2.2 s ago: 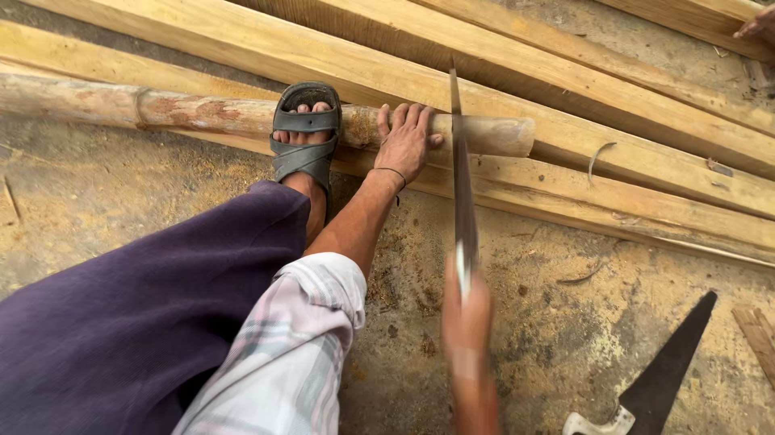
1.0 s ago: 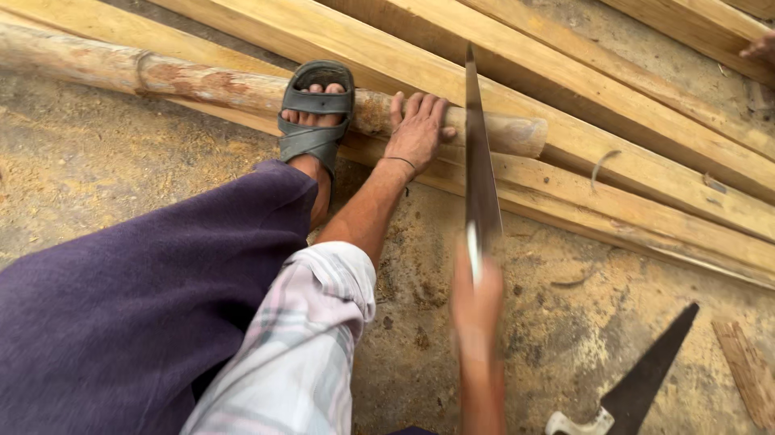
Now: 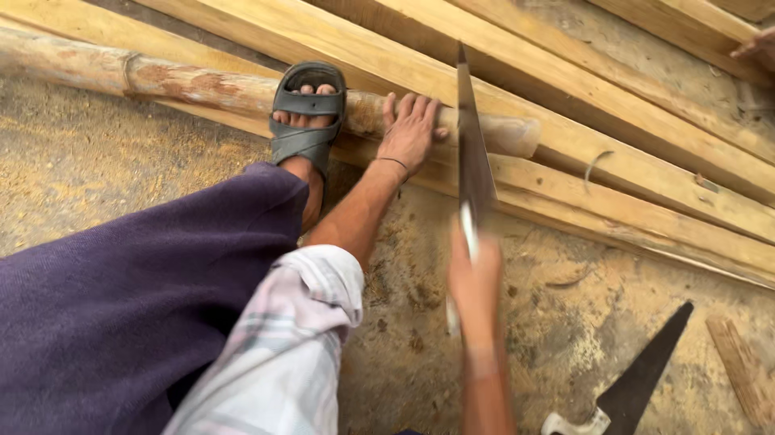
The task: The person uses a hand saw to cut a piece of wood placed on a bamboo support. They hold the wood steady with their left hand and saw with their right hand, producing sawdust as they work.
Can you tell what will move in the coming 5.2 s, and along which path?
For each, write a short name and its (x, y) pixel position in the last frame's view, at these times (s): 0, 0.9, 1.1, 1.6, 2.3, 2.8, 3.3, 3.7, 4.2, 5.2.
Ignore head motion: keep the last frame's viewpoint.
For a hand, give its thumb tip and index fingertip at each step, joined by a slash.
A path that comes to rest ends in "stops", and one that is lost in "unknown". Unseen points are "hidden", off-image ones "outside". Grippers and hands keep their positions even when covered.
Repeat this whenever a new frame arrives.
hand saw with white handle: (472, 175) (477, 240) (482, 273) (481, 291) (481, 269) (478, 292) (473, 250) (473, 152) (479, 212) (473, 290)
right hand: (456, 211)/(455, 252) (459, 302)/(451, 323) (460, 327)/(451, 351) (461, 334)/(449, 362) (465, 327)/(455, 353) (454, 339)/(446, 373) (459, 308)/(468, 298) (456, 198)/(448, 232) (454, 272)/(446, 303) (454, 346)/(451, 364)

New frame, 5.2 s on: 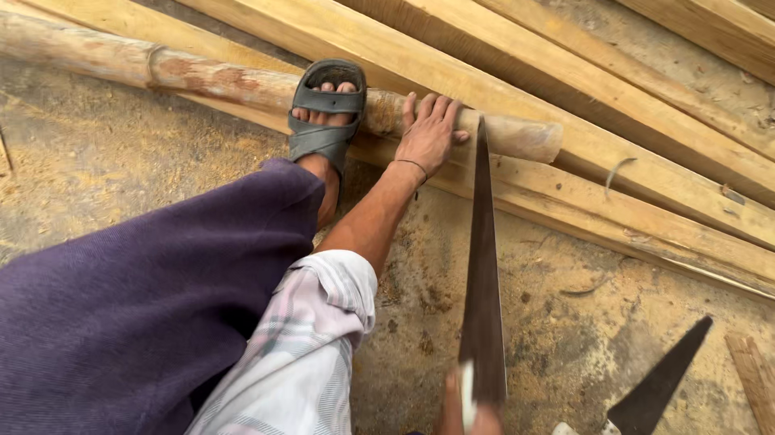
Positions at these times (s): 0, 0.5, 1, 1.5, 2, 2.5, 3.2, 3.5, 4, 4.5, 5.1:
hand saw with white handle: (482, 296) (482, 237) (486, 162) (496, 286) (494, 172) (492, 146) (490, 176) (493, 269) (485, 286) (487, 257) (485, 255)
right hand: (461, 352)/(457, 370) (458, 301)/(454, 328) (460, 222)/(453, 243) (481, 358)/(473, 357) (477, 234)/(463, 268) (476, 202)/(462, 230) (470, 232)/(454, 267) (475, 318)/(459, 345) (475, 349)/(460, 373) (469, 319)/(455, 334) (469, 321)/(454, 344)

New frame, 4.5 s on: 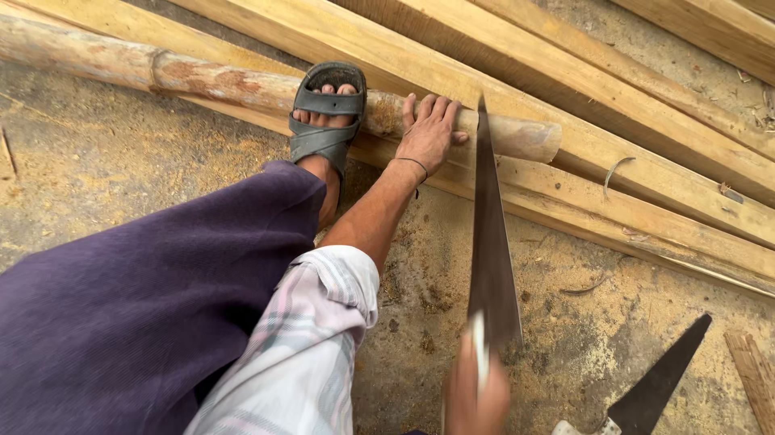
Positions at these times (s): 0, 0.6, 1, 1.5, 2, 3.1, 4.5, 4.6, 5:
hand saw with white handle: (492, 260) (490, 258) (493, 147) (495, 192) (500, 262) (486, 301) (495, 219) (491, 162) (499, 296)
right hand: (474, 322)/(461, 337) (474, 324)/(459, 347) (477, 202)/(463, 236) (474, 247)/(462, 282) (469, 325)/(463, 345) (469, 394)/(469, 380) (476, 274)/(465, 306) (472, 204)/(461, 239) (483, 350)/(469, 373)

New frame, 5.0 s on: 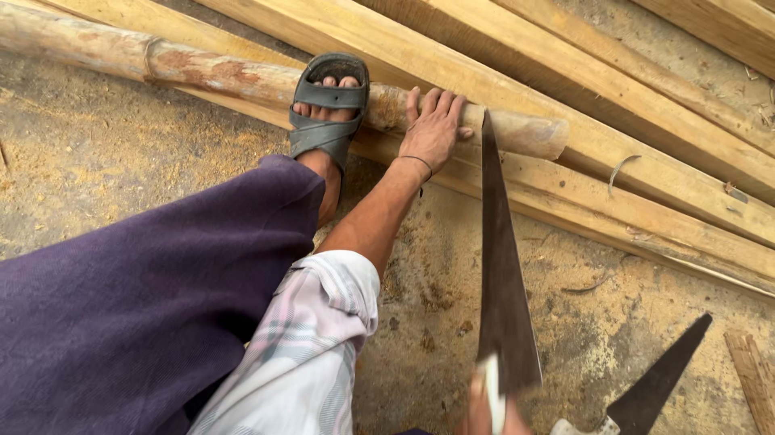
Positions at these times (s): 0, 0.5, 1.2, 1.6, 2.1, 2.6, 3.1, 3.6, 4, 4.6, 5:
hand saw with white handle: (503, 290) (490, 280) (473, 278) (510, 260) (504, 301) (495, 254) (469, 311) (509, 270) (495, 166) (501, 151) (494, 291)
right hand: (485, 344)/(470, 368) (479, 327)/(462, 355) (459, 345)/(453, 336) (498, 353)/(479, 339) (490, 375)/(467, 384) (480, 330)/(464, 339) (456, 368)/(438, 370) (491, 362)/(471, 360) (479, 221)/(458, 248) (486, 214)/(463, 240) (480, 371)/(459, 370)

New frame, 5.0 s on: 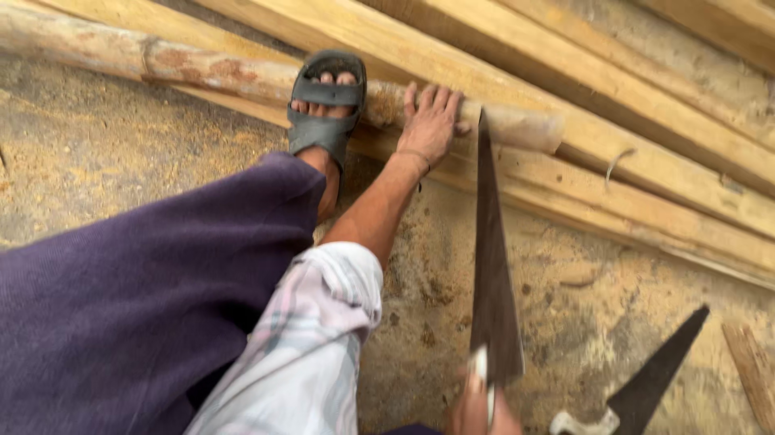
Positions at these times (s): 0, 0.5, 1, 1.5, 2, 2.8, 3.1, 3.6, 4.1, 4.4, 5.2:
hand saw with white handle: (493, 284) (493, 245) (493, 214) (495, 136) (494, 171) (489, 177) (493, 249) (487, 282) (490, 231) (500, 210) (491, 146)
left hand: (465, 124)/(460, 89) (465, 122)/(456, 92) (463, 122)/(457, 92) (467, 121)/(457, 88) (465, 121)/(457, 92) (450, 117)/(456, 92) (462, 126)/(454, 97) (462, 125)/(456, 95) (464, 129)/(457, 97) (467, 124)/(457, 91) (464, 123)/(456, 90)
right hand: (479, 363)/(458, 363) (474, 335)/(455, 337) (475, 282)/(457, 303) (479, 189)/(457, 215) (479, 219)/(459, 250) (473, 238)/(455, 264) (478, 310)/(460, 336) (470, 331)/(455, 352) (474, 296)/(456, 322) (486, 272)/(465, 296) (476, 203)/(461, 229)

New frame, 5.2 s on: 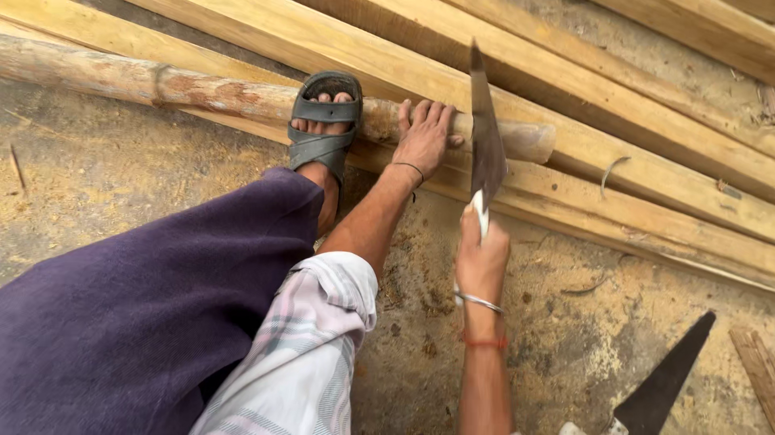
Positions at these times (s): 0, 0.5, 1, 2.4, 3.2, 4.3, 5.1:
hand saw with white handle: (486, 157) (489, 175) (493, 262) (488, 150) (490, 285) (625, 197) (582, 226)
bamboo pole: (274, 103) (275, 103) (276, 104) (275, 102) (291, 98) (290, 82) (284, 88)
left hand: (460, 136)/(452, 105) (461, 137)/(452, 106) (461, 140)/(452, 111) (462, 133)/(452, 106) (465, 138)/(459, 103) (442, 139)/(430, 93) (452, 156)/(451, 120)
right hand: (473, 213)/(459, 238) (474, 217)/(461, 255) (473, 330)/(459, 349) (471, 203)/(460, 235) (465, 363)/(453, 373) (651, 259)/(606, 293) (590, 300)/(557, 312)

